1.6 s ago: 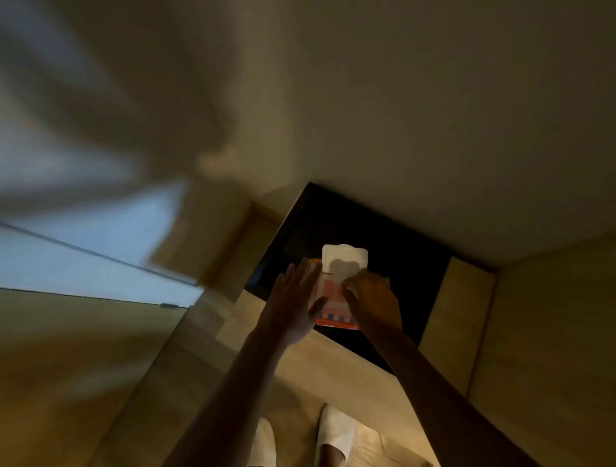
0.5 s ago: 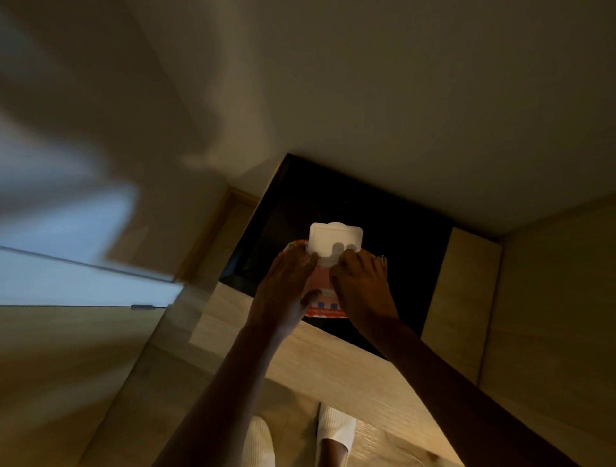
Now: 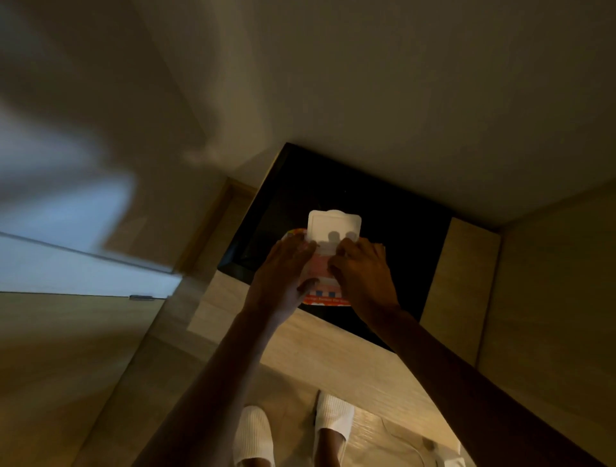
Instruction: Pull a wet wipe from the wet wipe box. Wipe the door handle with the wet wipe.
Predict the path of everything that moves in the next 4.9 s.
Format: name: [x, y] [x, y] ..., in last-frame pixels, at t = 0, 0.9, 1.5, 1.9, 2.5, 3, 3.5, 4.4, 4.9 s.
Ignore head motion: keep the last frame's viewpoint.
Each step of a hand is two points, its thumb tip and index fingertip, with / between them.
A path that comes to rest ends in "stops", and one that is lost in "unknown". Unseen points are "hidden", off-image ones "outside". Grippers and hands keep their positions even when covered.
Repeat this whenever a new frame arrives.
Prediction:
white wet wipe: hidden hidden hidden hidden [343, 266] [355, 261] [393, 225] hidden hidden
right hand: [333, 286]/[338, 269] [336, 288]/[340, 259] [335, 287]/[339, 269] [330, 281]/[334, 258] [360, 252]/[358, 252] [382, 236]/[376, 246] [417, 187]/[407, 190] unknown

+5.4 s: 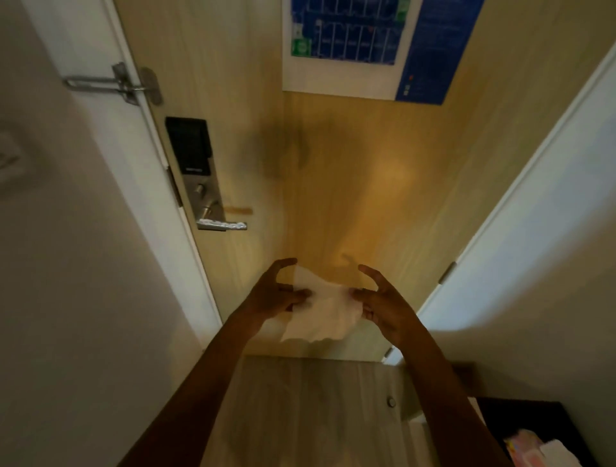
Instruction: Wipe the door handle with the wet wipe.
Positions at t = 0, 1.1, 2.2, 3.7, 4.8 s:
white wet wipe: [322, 310] [237, 275] [225, 231] [235, 232] [211, 225]
left hand: [313, 293]/[300, 261] [219, 260]/[216, 264] [188, 231]/[191, 230] [198, 207]/[198, 214] [199, 212]/[197, 210]
right hand: [348, 293]/[355, 268] [255, 256]/[258, 257] [224, 219]/[230, 207] [233, 221]/[233, 223] [207, 215]/[212, 220]

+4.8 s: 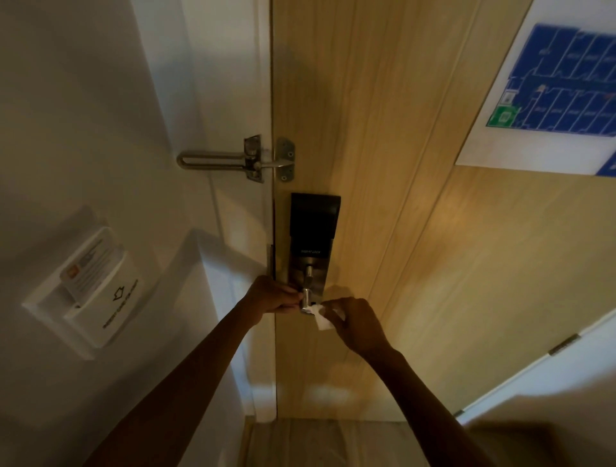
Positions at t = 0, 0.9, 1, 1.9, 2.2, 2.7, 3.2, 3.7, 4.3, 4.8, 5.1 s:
white wet wipe: [323, 317] [349, 312] [341, 312] [353, 318] [345, 314] [335, 316] [347, 315] [333, 314] [318, 304] [310, 312] [332, 315]
right hand: [322, 306]/[321, 307] [350, 303]/[347, 312] [344, 304]/[342, 314] [352, 303]/[347, 314] [344, 318]/[343, 306] [330, 319]/[328, 304] [348, 321]/[344, 308] [334, 326]/[332, 309] [315, 307]/[314, 298] [306, 316]/[311, 305] [334, 318]/[333, 312]

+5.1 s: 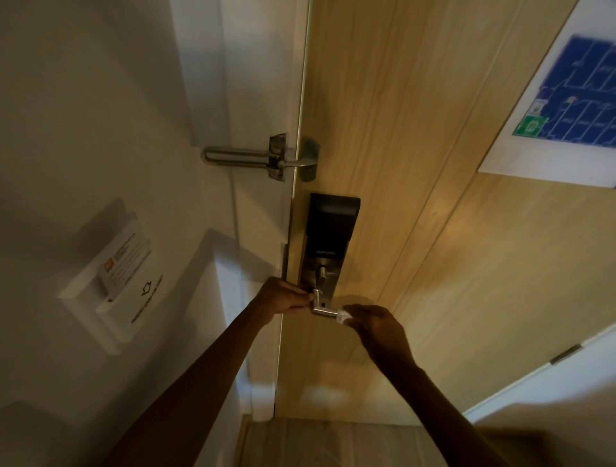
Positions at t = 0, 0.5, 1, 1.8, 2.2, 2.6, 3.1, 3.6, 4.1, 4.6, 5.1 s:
white wet wipe: [344, 317] [352, 293] [314, 310] [403, 321] [376, 324] [376, 330] [380, 302] [337, 317] [340, 313] [320, 311] [377, 314]
left hand: [312, 301]/[310, 296] [311, 297]/[305, 299] [302, 263]/[300, 289] stops
right hand: [346, 320]/[344, 313] [349, 286]/[348, 289] [313, 307]/[313, 303] [400, 314]/[397, 316] [380, 320]/[376, 314] [381, 326]/[375, 321] [384, 303]/[385, 289] [338, 306]/[337, 297] [340, 326]/[341, 315] [321, 317]/[322, 315] [373, 315]/[369, 314]

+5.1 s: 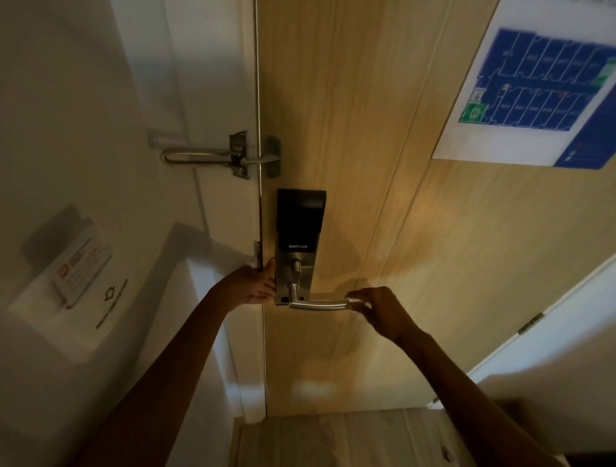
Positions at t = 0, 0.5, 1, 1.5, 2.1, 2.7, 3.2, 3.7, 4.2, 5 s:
white wet wipe: [353, 302] [327, 308] [289, 298] [307, 306] [322, 307] [341, 306] [320, 317] [287, 307] [291, 302] [326, 300]
right hand: [349, 303]/[346, 303] [319, 304]/[318, 299] [296, 319]/[290, 302] [309, 308]/[308, 297] [323, 303]/[322, 300] [342, 296]/[338, 302] [328, 316]/[318, 312] [288, 317]/[284, 313] [290, 311]/[289, 309] [321, 301]/[326, 314]

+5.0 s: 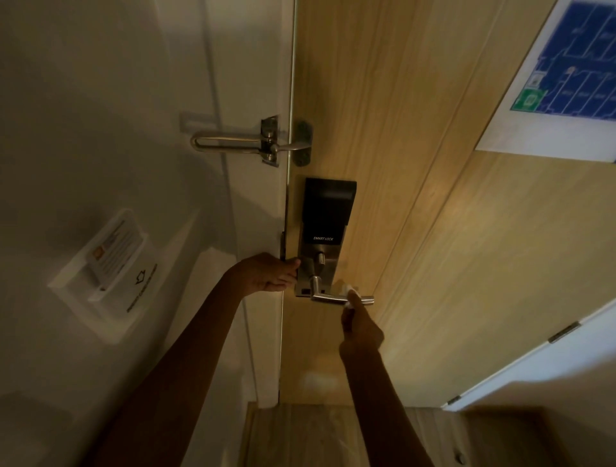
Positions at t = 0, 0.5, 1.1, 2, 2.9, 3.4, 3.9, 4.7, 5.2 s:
white wet wipe: [348, 295] [327, 292] [358, 296] [307, 292] [355, 293] [338, 312] [322, 307] [325, 306] [357, 310]
left hand: [300, 265]/[297, 276] [302, 262]/[297, 276] [304, 254]/[299, 276] [298, 250]/[297, 276] [300, 256]/[298, 275] [297, 262]/[298, 274] [294, 264]/[298, 274] [299, 265]/[299, 275] [297, 259]/[299, 274]
right hand: [344, 295]/[348, 308] [332, 296]/[329, 302] [367, 297]/[366, 301] [305, 308]/[307, 294] [359, 286]/[359, 295] [343, 320]/[336, 315] [318, 311]/[315, 304] [323, 307]/[320, 298] [351, 311]/[343, 309]

